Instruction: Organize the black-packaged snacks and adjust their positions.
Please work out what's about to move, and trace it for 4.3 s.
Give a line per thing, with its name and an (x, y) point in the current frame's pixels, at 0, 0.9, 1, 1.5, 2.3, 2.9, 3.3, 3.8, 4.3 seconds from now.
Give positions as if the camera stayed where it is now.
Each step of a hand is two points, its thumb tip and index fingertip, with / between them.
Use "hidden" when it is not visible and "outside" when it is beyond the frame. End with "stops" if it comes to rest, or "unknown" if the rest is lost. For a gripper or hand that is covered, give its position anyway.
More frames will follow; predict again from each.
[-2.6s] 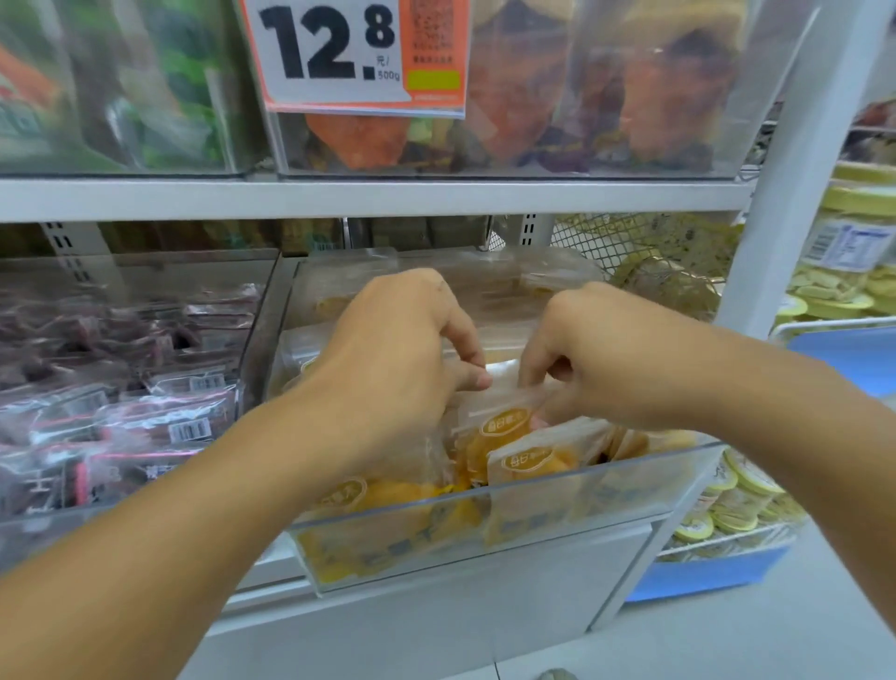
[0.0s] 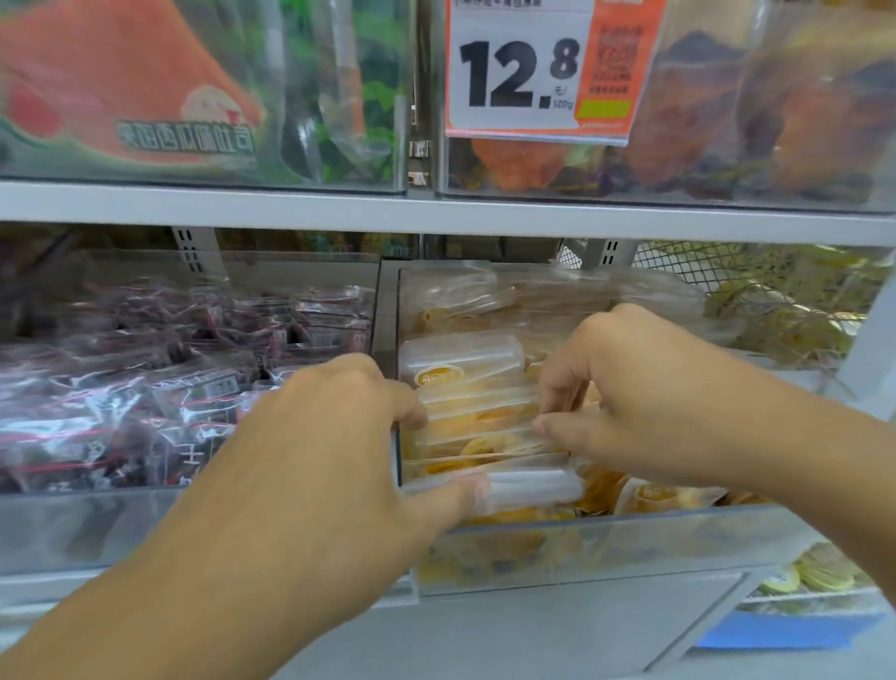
left hand: (504, 545)/(428, 441) (533, 392)/(509, 411) (583, 386)/(565, 401) (578, 416)/(559, 414) (533, 357)/(489, 316) (522, 340)/(509, 329) (530, 334)/(490, 329) (521, 341)/(502, 333) (527, 344)/(519, 352)
right hand: (535, 420)/(550, 432) (633, 414)/(638, 398) (625, 425)/(623, 412) (619, 390)/(642, 397) (516, 348)/(509, 344) (525, 336)/(521, 339) (542, 339)/(571, 337) (639, 361)/(634, 330) (578, 336)/(580, 329)

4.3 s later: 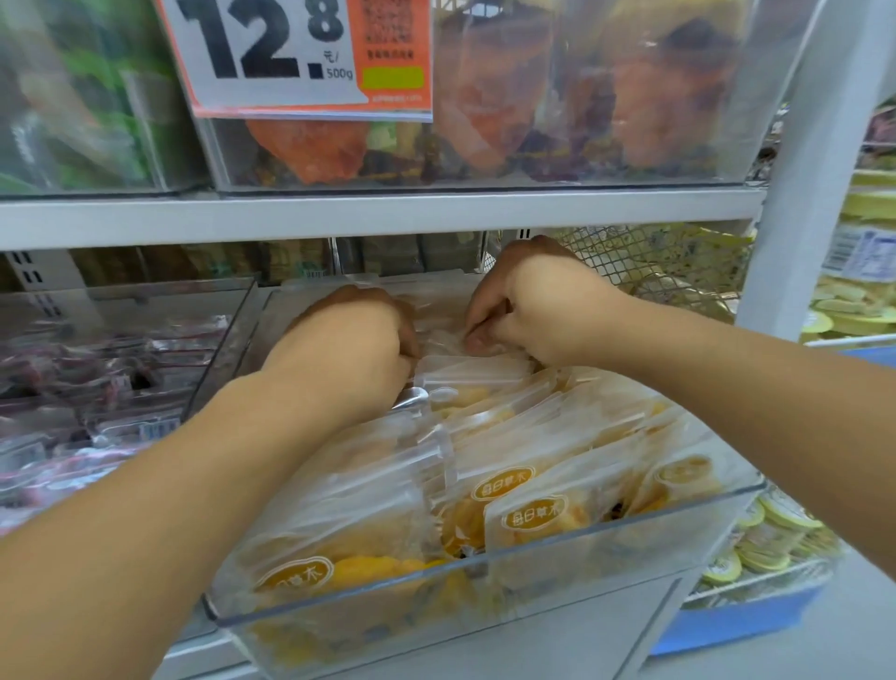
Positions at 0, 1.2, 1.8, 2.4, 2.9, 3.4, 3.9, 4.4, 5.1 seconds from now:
left hand: (410, 360)/(403, 371) (431, 352)/(407, 364) (434, 365)/(406, 361) (433, 373)/(406, 360) (396, 339)/(403, 342) (415, 342)/(428, 337) (413, 341)/(427, 340) (413, 351)/(429, 338) (450, 340)/(434, 359)
right hand: (461, 345)/(463, 337) (483, 344)/(480, 339) (517, 343)/(472, 359) (451, 361)/(433, 377) (504, 326)/(491, 326) (520, 327)/(498, 320) (482, 318)/(460, 312) (461, 330)/(461, 307) (504, 329)/(463, 341)

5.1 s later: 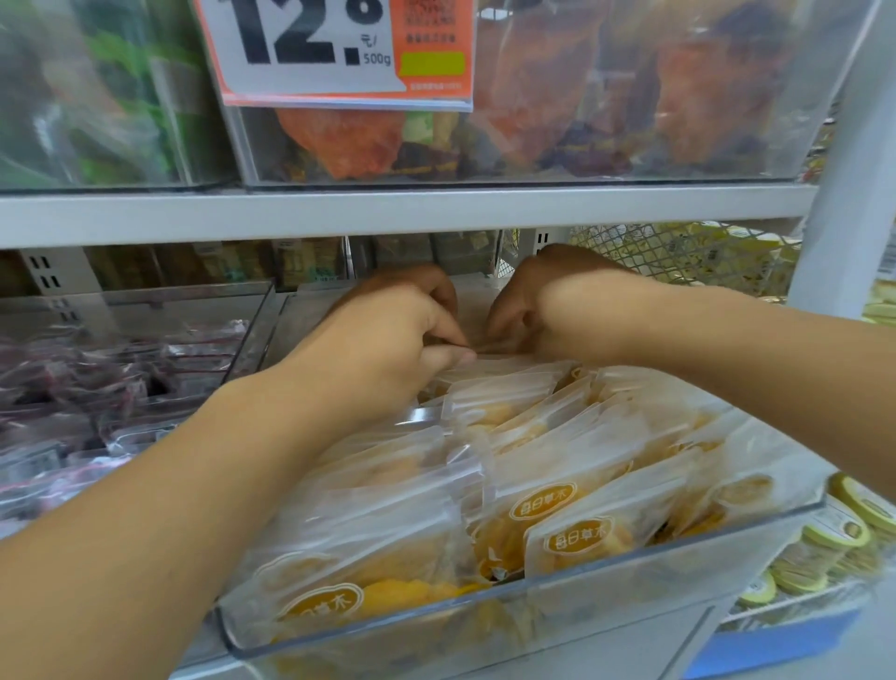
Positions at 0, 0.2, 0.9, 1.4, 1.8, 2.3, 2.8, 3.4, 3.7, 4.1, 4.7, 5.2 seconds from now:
dried mango packet: (490, 351) (481, 351) (486, 344) (479, 332) (506, 347) (488, 344) (498, 345) (485, 348) hidden hidden hidden hidden
left hand: (477, 346)/(460, 366) (472, 328)/(458, 346) (450, 355)/(458, 327) (454, 351)/(460, 307) (472, 369)/(490, 363) (463, 337)/(487, 336) (447, 332)/(478, 318) (469, 332)/(443, 306) (460, 335)/(432, 300) (455, 368)/(433, 344) outside/(383, 629) (417, 626)/(376, 604)
right hand: (530, 335)/(488, 347) (496, 342)/(476, 353) (556, 345)/(513, 343) (508, 313)/(480, 316) (471, 334)/(464, 351) (477, 355)/(466, 358) (548, 340)/(527, 346) (482, 326)/(497, 306) (481, 329)/(449, 311) (467, 388)/(449, 354) (506, 678)/(501, 598) (513, 579)/(537, 587)

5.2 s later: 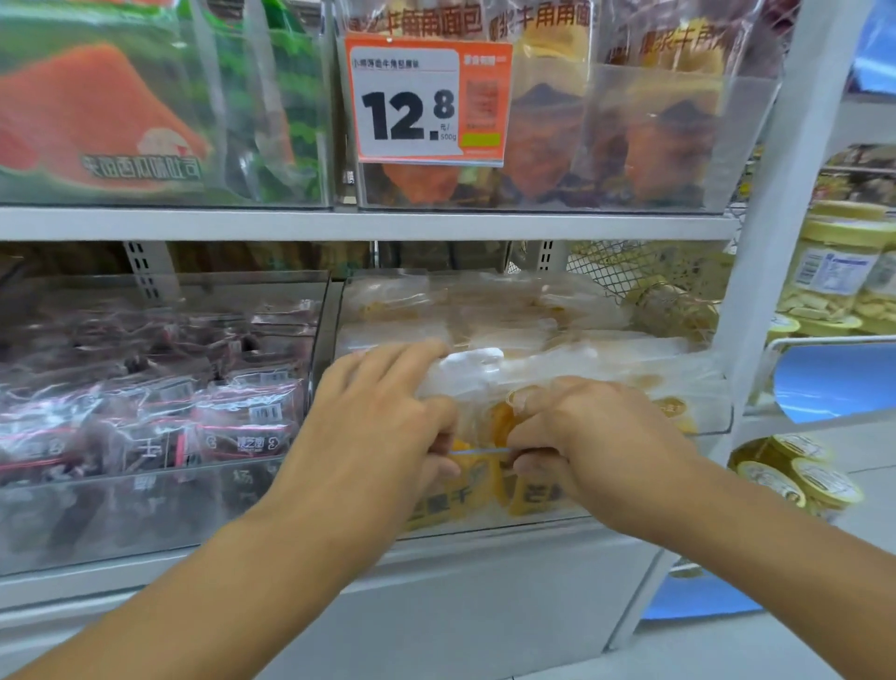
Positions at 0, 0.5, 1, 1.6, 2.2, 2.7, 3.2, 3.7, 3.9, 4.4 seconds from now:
clear plastic bin of dried mango packets: (521, 414) (511, 401) stops
left hand: (451, 494)/(430, 467) (464, 444)/(432, 436) (525, 354)/(456, 328) (490, 391)/(466, 367) (490, 383)/(394, 392) (437, 397)/(394, 350) stops
right hand: (515, 464)/(529, 471) (502, 415)/(513, 430) (553, 313)/(561, 310) (527, 386)/(514, 360) (498, 381)/(532, 362) (399, 295)/(446, 345) (366, 313)/(368, 309) (361, 304)/(368, 273) (359, 303)/(379, 279) (361, 294)/(371, 269)

